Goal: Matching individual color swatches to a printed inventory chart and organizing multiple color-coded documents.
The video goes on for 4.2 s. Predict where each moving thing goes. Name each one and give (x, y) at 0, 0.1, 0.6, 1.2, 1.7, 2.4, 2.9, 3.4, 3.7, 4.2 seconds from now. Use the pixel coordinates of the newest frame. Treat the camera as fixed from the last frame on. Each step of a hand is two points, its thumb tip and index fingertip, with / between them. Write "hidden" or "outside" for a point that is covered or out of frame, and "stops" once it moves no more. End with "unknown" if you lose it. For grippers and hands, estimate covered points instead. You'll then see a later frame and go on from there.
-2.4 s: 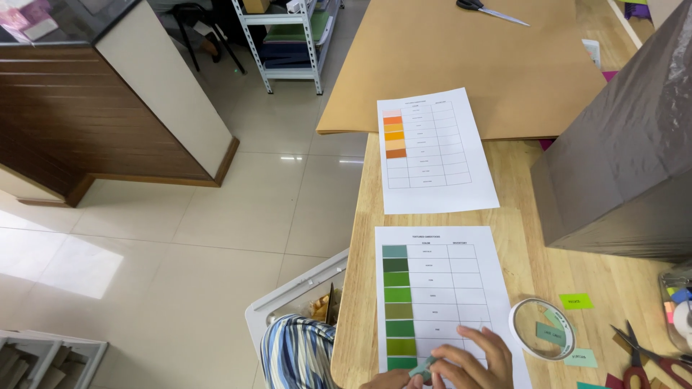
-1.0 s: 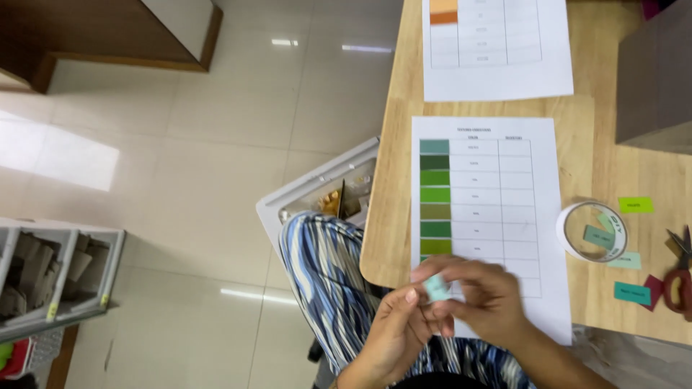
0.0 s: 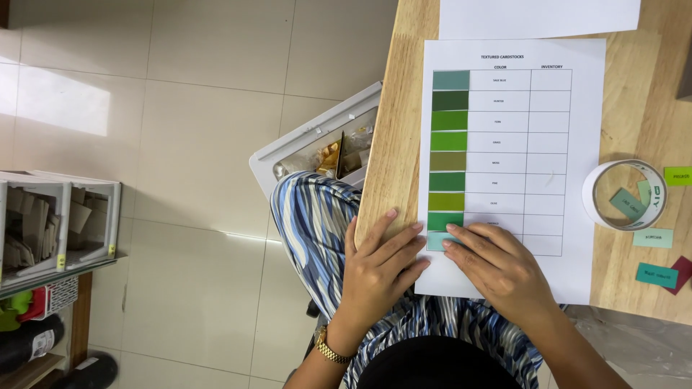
light aqua swatch: (438, 242) (438, 242) (439, 239) (454, 238) stops
white tape roll: (625, 194) (625, 194) (625, 194) (625, 194) (625, 194) outside outside outside outside outside
left hand: (428, 258)/(424, 245) (429, 258)/(424, 245) (428, 257)/(432, 244) (424, 257)/(429, 247) (582, 240)/(634, 152) outside outside outside outside (627, 199)/(659, 168)
right hand: (449, 252)/(446, 243) (449, 251)/(446, 243) (452, 251)/(446, 242) (481, 261)/(475, 242) (678, 275)/outside outside outside outside outside outside

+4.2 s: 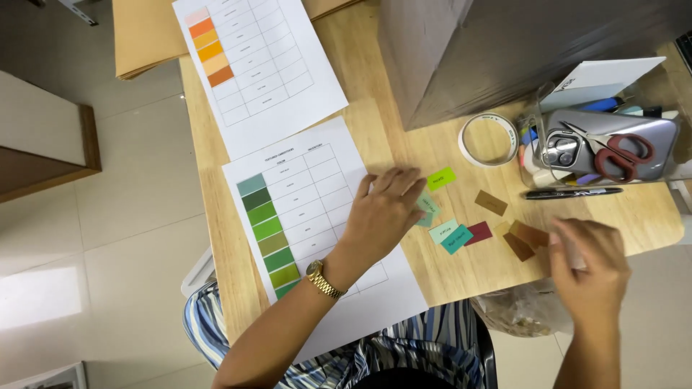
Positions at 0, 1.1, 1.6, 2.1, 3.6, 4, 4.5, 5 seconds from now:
bunch of teal and mint swatches: (451, 236) (473, 262) (481, 288) (388, 214) (317, 241) (305, 243) (299, 253) (296, 257)
lime green swatch: (440, 178) (440, 178) (440, 178) (440, 178) (437, 175) (431, 218) (440, 231) (456, 253)
maroon swatch: (478, 232) (478, 232) (478, 232) (478, 232) (478, 232) (443, 238) (447, 244) (448, 256)
left hand: (420, 211)/(421, 183) (453, 281)/(459, 260) (455, 287)/(450, 289) (383, 213)/(381, 208) (296, 215)/(308, 227) (293, 218)/(307, 222) (281, 225)/(298, 234) (283, 229)/(296, 238)
right hand: (556, 232)/(556, 219) (493, 283)/(478, 259) (495, 301)/(488, 282) (479, 238)/(468, 241) (444, 202)/(449, 170) (440, 253)/(439, 211) (448, 269)/(444, 228) (463, 291)/(452, 256)

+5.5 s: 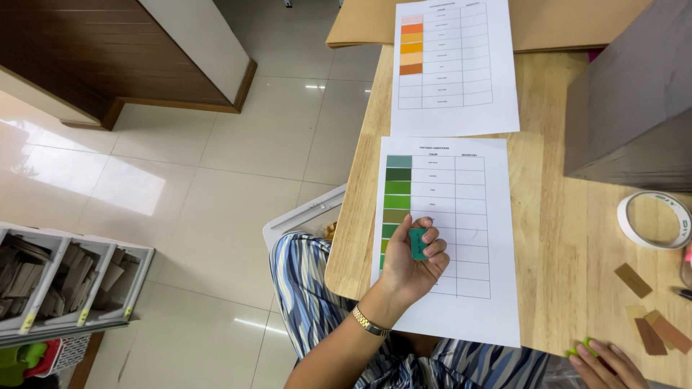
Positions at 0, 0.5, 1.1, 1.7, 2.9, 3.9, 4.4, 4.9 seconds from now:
bunch of teal and mint swatches: (417, 243) (470, 284) (469, 295) hidden hidden hidden hidden hidden
lime green swatch: (578, 349) (544, 322) (480, 286) hidden (524, 309) hidden hidden hidden
maroon swatch: (567, 318) (573, 330) (505, 289) (469, 283) (509, 318) hidden hidden (449, 265)
bunch of brown and tan swatches: (657, 331) (657, 331) (657, 331) (657, 331) (570, 350) (472, 278) (469, 267) (462, 267)
brown swatch: (634, 280) (634, 280) (634, 280) (634, 280) (634, 280) (627, 278) (587, 365) (483, 280)
left hand: (415, 215)/(424, 226) (476, 249)/(518, 263) (489, 266)/(519, 260) (475, 257)/(482, 270) (534, 296)/(562, 311) (478, 267)/(491, 251) (474, 243)/(481, 249) (463, 234)/(500, 247)
right hand: (577, 383)/(571, 357) (547, 340)/(543, 339) (509, 310)/(501, 309) (577, 332)/(585, 319) (591, 388)/(585, 350) (628, 300)/(634, 275) outside/(581, 367) (496, 291)/(488, 290)

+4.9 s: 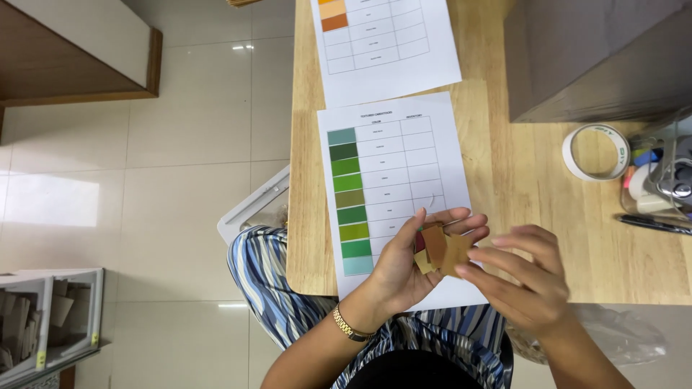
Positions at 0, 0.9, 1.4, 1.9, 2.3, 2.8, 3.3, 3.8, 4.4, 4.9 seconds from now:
bunch of brown and tan swatches: (432, 246) (405, 236) hidden hidden hidden hidden hidden hidden hidden hidden
left hand: (427, 208)/(467, 215) (407, 206)/(438, 220) (310, 188)/(315, 196) (339, 210)/(335, 218) (347, 199)/(340, 205) (347, 190)/(340, 186) (306, 192)/(312, 202) (315, 199)/(315, 205) (317, 204)/(318, 209) (307, 199)/(311, 199)
right hand: (469, 263)/(461, 264) (431, 244)/(404, 209) (516, 246)/(520, 208) (493, 247)/(489, 222) (502, 252)/(501, 219) (501, 245)/(500, 212) unknown

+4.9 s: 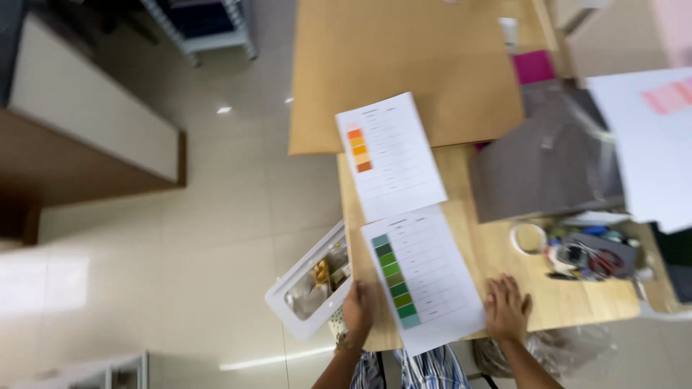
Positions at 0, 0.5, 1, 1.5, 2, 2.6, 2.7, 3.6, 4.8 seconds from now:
left hand: (364, 286)/(364, 284) (362, 320)/(363, 310) (259, 346)/(270, 342) outside outside outside outside (21, 85)/(18, 83) outside/(3, 59)
right hand: (490, 293)/(490, 277) (495, 301)/(494, 284) (428, 299)/(431, 286) outside outside outside outside outside (99, 8)/(115, 18)

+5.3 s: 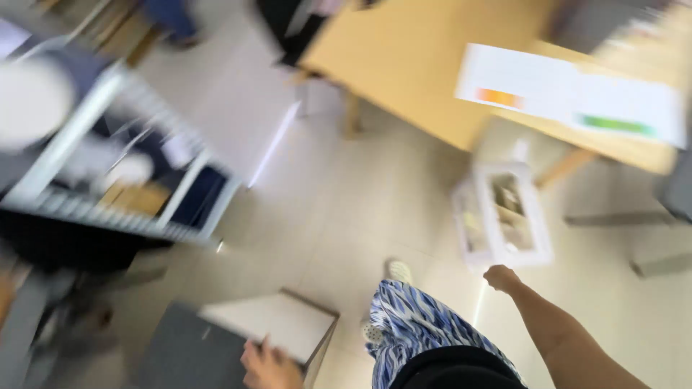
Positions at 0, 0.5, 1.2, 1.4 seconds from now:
right hand: (487, 275)/(488, 283) outside outside outside

